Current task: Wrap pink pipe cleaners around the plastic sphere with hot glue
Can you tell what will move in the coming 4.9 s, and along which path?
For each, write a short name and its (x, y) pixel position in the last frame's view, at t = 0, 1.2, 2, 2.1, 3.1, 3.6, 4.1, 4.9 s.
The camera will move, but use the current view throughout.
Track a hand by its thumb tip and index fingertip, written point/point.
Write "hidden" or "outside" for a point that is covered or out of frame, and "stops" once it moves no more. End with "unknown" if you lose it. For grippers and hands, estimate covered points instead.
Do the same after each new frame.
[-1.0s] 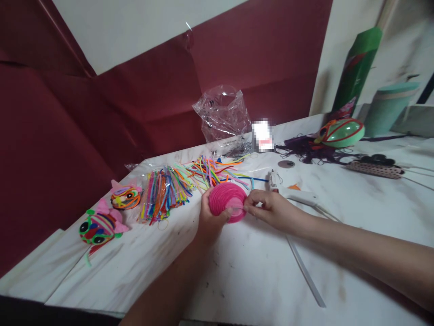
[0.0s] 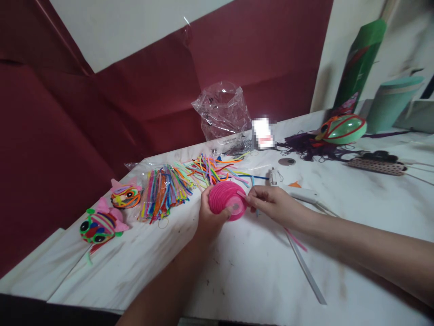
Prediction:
pink-wrapped plastic half sphere: (227, 200) (226, 203) (216, 200) (216, 199) (225, 199) (224, 199) (224, 201) (220, 196)
light pink pipe cleaner: (266, 211) (270, 208) (262, 209) (261, 206) (258, 202) (251, 188) (246, 200) (257, 196)
left hand: (232, 205)/(214, 187) (233, 208)/(216, 188) (219, 199)/(210, 188) (219, 197)/(210, 187) (221, 198)/(213, 186) (231, 203)/(214, 186) (233, 205)/(214, 186) (204, 192)/(201, 189)
right hand: (246, 197)/(253, 208) (244, 199)/(244, 198) (242, 194)/(251, 204) (240, 197)/(246, 201) (242, 205)/(238, 196) (248, 189)/(251, 200) (250, 201)/(246, 206) (252, 181)/(259, 189)

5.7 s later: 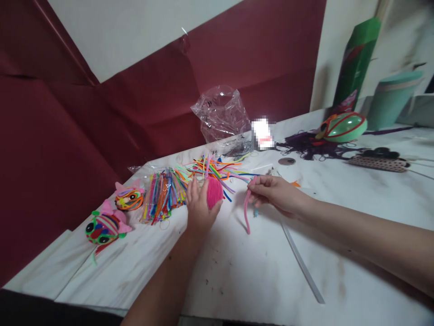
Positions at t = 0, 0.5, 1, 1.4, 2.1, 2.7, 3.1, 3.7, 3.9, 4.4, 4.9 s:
pink-wrapped plastic half sphere: (214, 192) (228, 191) stops
light pink pipe cleaner: (246, 205) (230, 215) (233, 207) (227, 214) (234, 221) (225, 212) (224, 210) (225, 212) (232, 211) (241, 208) (238, 212)
left hand: (220, 200)/(209, 181) (233, 204)/(234, 216) (233, 205)/(232, 213) (231, 204)/(228, 212) (245, 213)/(239, 219) (228, 201)/(225, 207) (224, 200)/(223, 206) (230, 204)/(229, 210) (239, 208)/(237, 215) (241, 213)/(239, 220) (236, 214)/(233, 219)
right hand: (244, 188)/(252, 190) (242, 194)/(250, 205) (238, 200)/(254, 210) (236, 210)/(245, 208) (241, 196)/(242, 201) (237, 205)/(245, 214) (239, 203)/(256, 222) (241, 197)/(244, 198) (242, 196)/(239, 194) (243, 194)/(245, 200) (245, 204)/(247, 213)

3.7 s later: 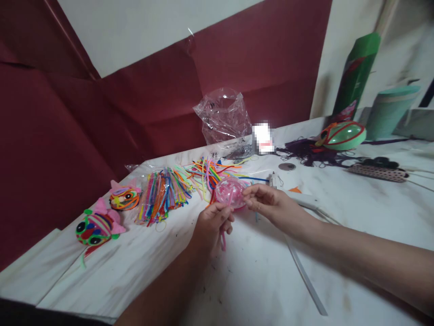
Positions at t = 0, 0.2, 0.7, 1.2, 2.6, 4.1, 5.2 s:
light pink pipe cleaner: (227, 216) (234, 215) (242, 212) (240, 217) (247, 230) (214, 218) (218, 219)
left hand: (232, 208)/(229, 214) (241, 212)/(238, 219) (243, 217)/(240, 225) (238, 218)/(234, 223) (240, 232)/(242, 242) (237, 216)/(236, 221) (239, 222)/(242, 228)
right hand: (244, 200)/(246, 202) (245, 199)/(241, 197) (246, 197)/(247, 204) (248, 207)/(250, 218) (252, 233)/(254, 242) (245, 214)/(248, 226) (246, 224)/(246, 232)

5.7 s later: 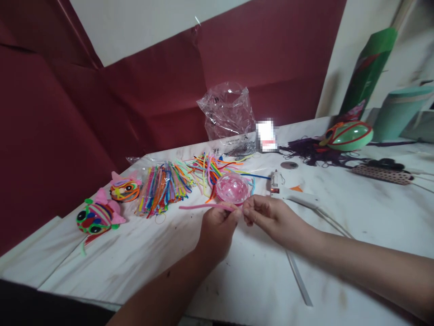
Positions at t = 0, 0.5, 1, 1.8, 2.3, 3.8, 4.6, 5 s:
light pink pipe cleaner: (214, 206) (213, 211) (216, 214) (215, 215) (217, 212) (218, 206) (222, 205) (223, 206)

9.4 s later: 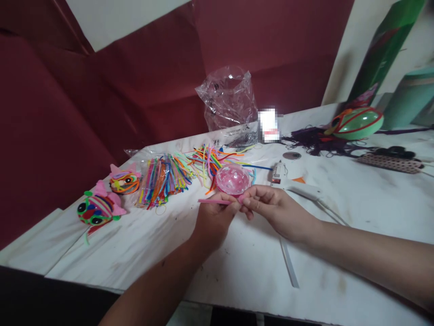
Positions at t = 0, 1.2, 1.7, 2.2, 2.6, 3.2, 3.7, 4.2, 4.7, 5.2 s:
light pink pipe cleaner: (222, 202) (224, 199) (223, 203) (224, 204) (228, 203) (227, 202) (228, 203) (233, 207) (228, 200) (237, 208)
left hand: (243, 203)/(239, 208) (237, 204)/(238, 210) (236, 205)/(237, 211) (240, 207)/(240, 209) (240, 209)/(240, 213) (240, 206)/(239, 208) (239, 208)/(239, 212) (240, 209)/(243, 214) (240, 204)/(238, 206) (242, 212)/(243, 218)
right hand: (240, 199)/(243, 208) (241, 204)/(249, 212) (241, 209)/(245, 216) (247, 207)/(248, 217) (247, 210)/(253, 219) (246, 204)/(252, 214) (243, 209)/(248, 216) (247, 209)/(250, 218) (241, 203)/(245, 211) (249, 214)/(255, 223)

